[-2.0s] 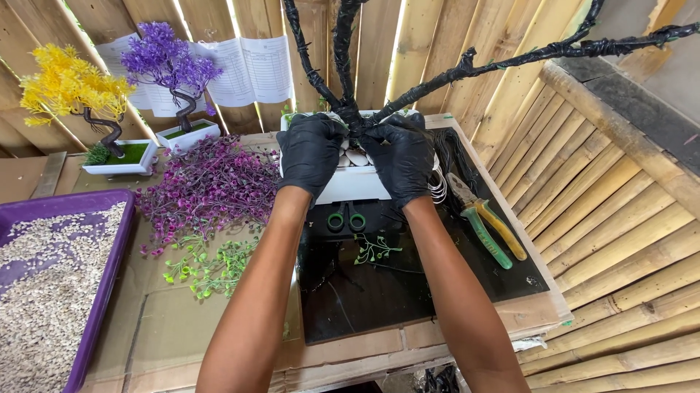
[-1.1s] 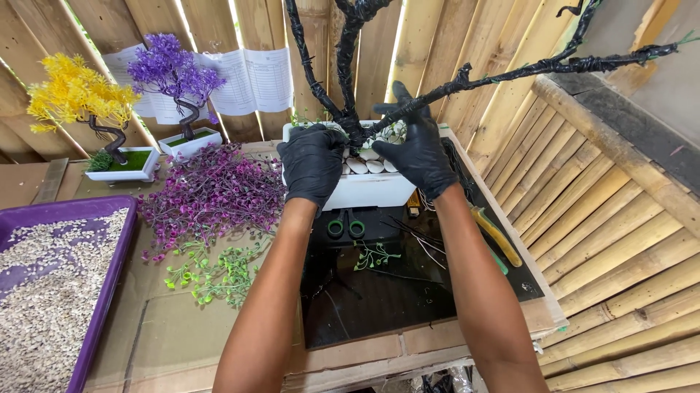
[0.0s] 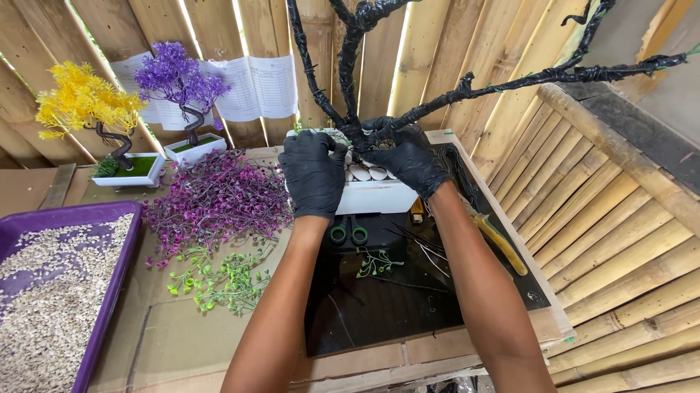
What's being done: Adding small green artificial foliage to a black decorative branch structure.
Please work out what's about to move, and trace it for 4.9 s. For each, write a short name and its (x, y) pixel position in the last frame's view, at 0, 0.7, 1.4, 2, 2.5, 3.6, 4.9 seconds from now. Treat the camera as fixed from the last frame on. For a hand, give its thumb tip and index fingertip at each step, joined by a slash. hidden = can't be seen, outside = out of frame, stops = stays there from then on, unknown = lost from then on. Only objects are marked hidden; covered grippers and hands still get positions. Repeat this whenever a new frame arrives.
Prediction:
small green artificial sprig: (326, 132) (326, 136) (322, 136) (323, 136) (323, 133) (310, 134) (314, 137)
left hand: (341, 147)/(332, 149) (345, 173)/(345, 160) (348, 171)/(346, 150) (345, 173)/(349, 153) (352, 170)/(349, 154) stops
right hand: (358, 156)/(361, 138) (357, 152)/(360, 134) (357, 157)/(364, 140) (355, 157)/(361, 142) (367, 157)/(375, 127) (369, 145)/(342, 131) (362, 158)/(367, 139)

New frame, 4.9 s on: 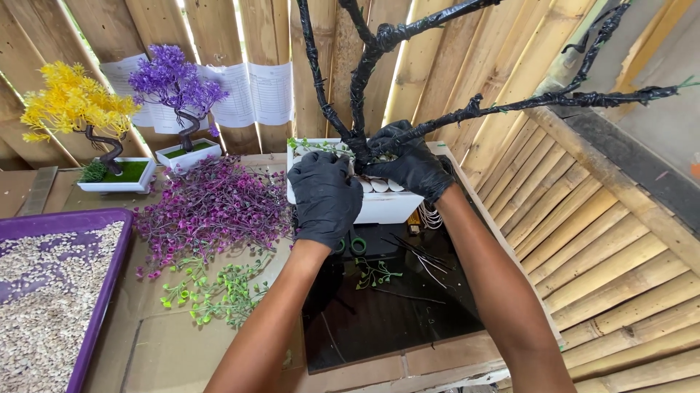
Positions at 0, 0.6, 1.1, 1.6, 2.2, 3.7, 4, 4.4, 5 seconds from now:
small green artificial sprig: (375, 274) (375, 274) (375, 274) (375, 274) (375, 274) (378, 255) (379, 224) (361, 196) (337, 181)
left hand: (357, 181)/(351, 165) (355, 182)/(353, 171) (353, 183)/(353, 171) (356, 185)/(355, 172) (352, 182)/(349, 170) (353, 194)/(357, 185) (382, 236)/(378, 210) (351, 207)/(351, 192) (332, 181)/(327, 168)
right hand: (363, 169)/(367, 150) (364, 166)/(369, 155) (365, 164)/(370, 149) (364, 166)/(370, 153) (398, 160)/(409, 143) (383, 258)/(382, 254) (381, 217)/(380, 211) (374, 199)/(373, 178) (352, 181)/(353, 178)

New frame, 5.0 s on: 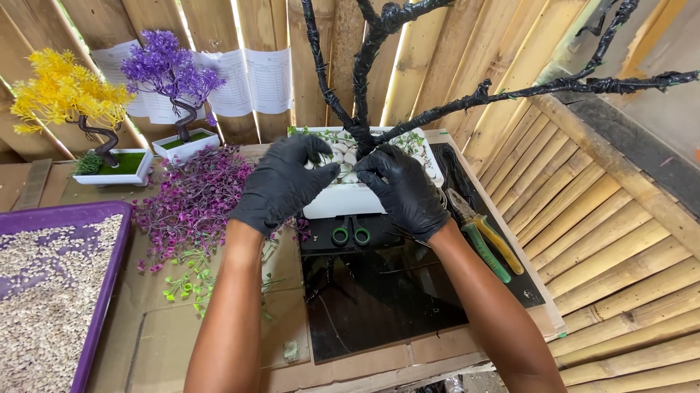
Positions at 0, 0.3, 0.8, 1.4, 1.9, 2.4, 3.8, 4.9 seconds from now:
small green artificial sprig: (341, 169) (337, 168) (338, 154) (352, 151) (351, 147) (352, 146) (355, 144) (349, 140)
left hand: (336, 170)/(330, 156) (345, 180)/(345, 157) (343, 154)/(329, 155) (340, 157)/(337, 154) (340, 158)/(338, 157) (346, 155)/(342, 153) (355, 158)/(352, 143) (340, 159)/(338, 153)
right hand: (356, 170)/(358, 166) (351, 164)/(351, 162) (391, 165)/(397, 160) (365, 153)/(379, 132) (361, 150)/(370, 136) (361, 152)/(369, 136) (361, 149)/(365, 136) (362, 152)/(374, 137)

